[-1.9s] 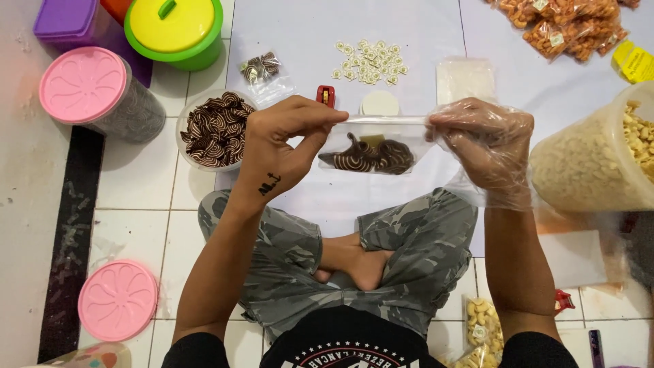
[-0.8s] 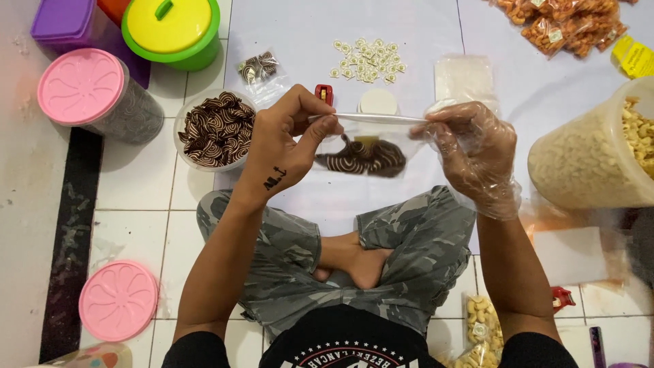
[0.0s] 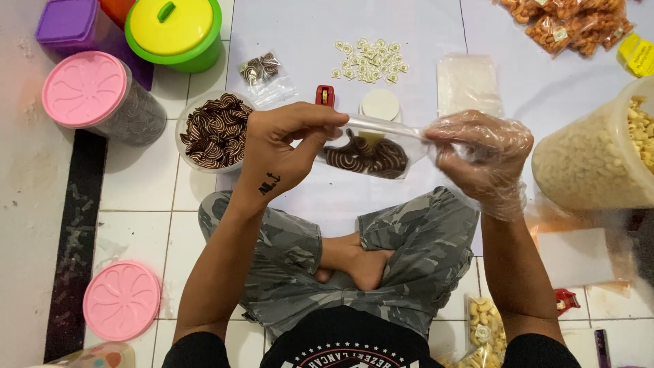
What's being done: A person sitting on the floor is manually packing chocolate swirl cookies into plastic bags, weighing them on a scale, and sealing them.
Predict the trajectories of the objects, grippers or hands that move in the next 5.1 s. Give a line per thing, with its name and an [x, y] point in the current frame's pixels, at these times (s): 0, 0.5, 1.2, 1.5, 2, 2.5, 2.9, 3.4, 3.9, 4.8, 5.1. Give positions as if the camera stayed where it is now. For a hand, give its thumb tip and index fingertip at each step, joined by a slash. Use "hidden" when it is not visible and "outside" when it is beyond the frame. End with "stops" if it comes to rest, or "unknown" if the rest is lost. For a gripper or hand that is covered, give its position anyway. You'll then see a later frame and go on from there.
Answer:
clear plastic bag of chocolate swirl cookies: [368, 150] [371, 154] [368, 154] [361, 167] [343, 173] [356, 164] [352, 174] [353, 166] [364, 137] [407, 141] [401, 138]
left hand: [328, 122]/[344, 117] [345, 129]/[352, 108] [354, 138]/[358, 135] [350, 138]/[358, 137] [320, 133]/[330, 135] [353, 143]/[354, 143] [354, 128]/[349, 143] [352, 123]/[348, 137] [351, 102]/[352, 110] [317, 106]/[317, 116] [323, 108]/[326, 116]
right hand: [418, 132]/[424, 134] [415, 137]/[415, 126] [399, 161]/[402, 105] [368, 141]/[370, 143] [386, 151]/[389, 160] [411, 171]/[400, 126] [365, 141]/[380, 151] [363, 145]/[368, 153] [394, 125]/[392, 132] [432, 139]/[430, 144] [422, 137]/[422, 141]

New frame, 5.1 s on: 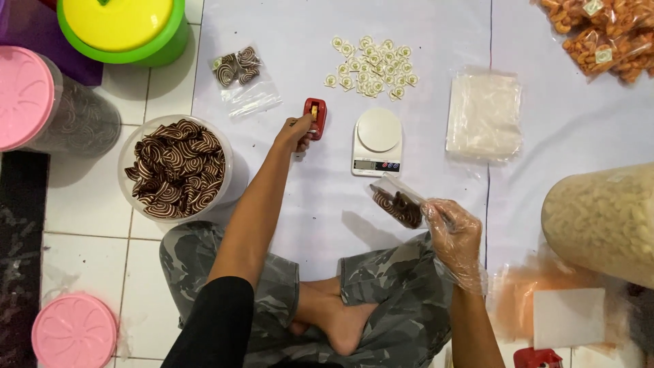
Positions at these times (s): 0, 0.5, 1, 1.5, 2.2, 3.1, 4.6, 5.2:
clear plastic bag of chocolate swirl cookies: [399, 202] [389, 206] [383, 208] [376, 207] [373, 205] [371, 208] [378, 296] [380, 301]
left hand: [312, 121]/[315, 130] [313, 122]/[318, 129] [311, 124]/[316, 130] [310, 127]/[315, 131] [309, 132]/[313, 134] [356, 212]/[363, 213] [374, 286]/[371, 256] [374, 277]/[374, 256]
right hand: [425, 206]/[423, 210] [415, 209]/[415, 213] [409, 211]/[409, 216] [402, 209]/[401, 215] [400, 208]/[398, 213] [401, 208]/[397, 209] [395, 292]/[390, 288] [391, 299]/[379, 286]

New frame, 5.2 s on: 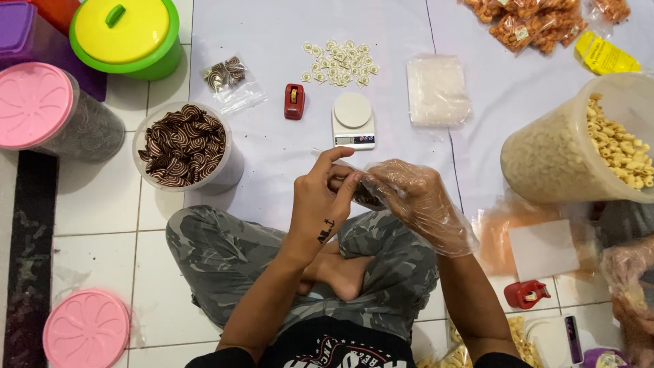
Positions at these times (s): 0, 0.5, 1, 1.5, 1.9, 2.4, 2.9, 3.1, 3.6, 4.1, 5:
clear plastic bag of chocolate swirl cookies: [362, 187] [365, 193] [367, 196] [370, 197] [370, 199] [369, 202] [360, 184] [330, 165] [267, 70] [326, 105] [306, 128]
left hand: [355, 172]/[352, 154] [361, 175]/[353, 176] [363, 178]/[360, 183] [371, 176]/[376, 174] [371, 182]/[371, 177] [367, 185]/[366, 182] [346, 172]/[345, 181] [316, 152]/[316, 152] [247, 63]/[251, 70] [302, 103]/[299, 85] [312, 142]/[295, 120]
right hand: [369, 178]/[358, 172] [372, 180]/[365, 176] [374, 184]/[368, 181] [382, 183]/[378, 183] [378, 182]/[375, 181] [376, 190]/[376, 182] [441, 173]/[421, 128] [413, 161]/[403, 143] [361, 162]/[356, 151] [314, 119]/[327, 98] [313, 138]/[327, 117]

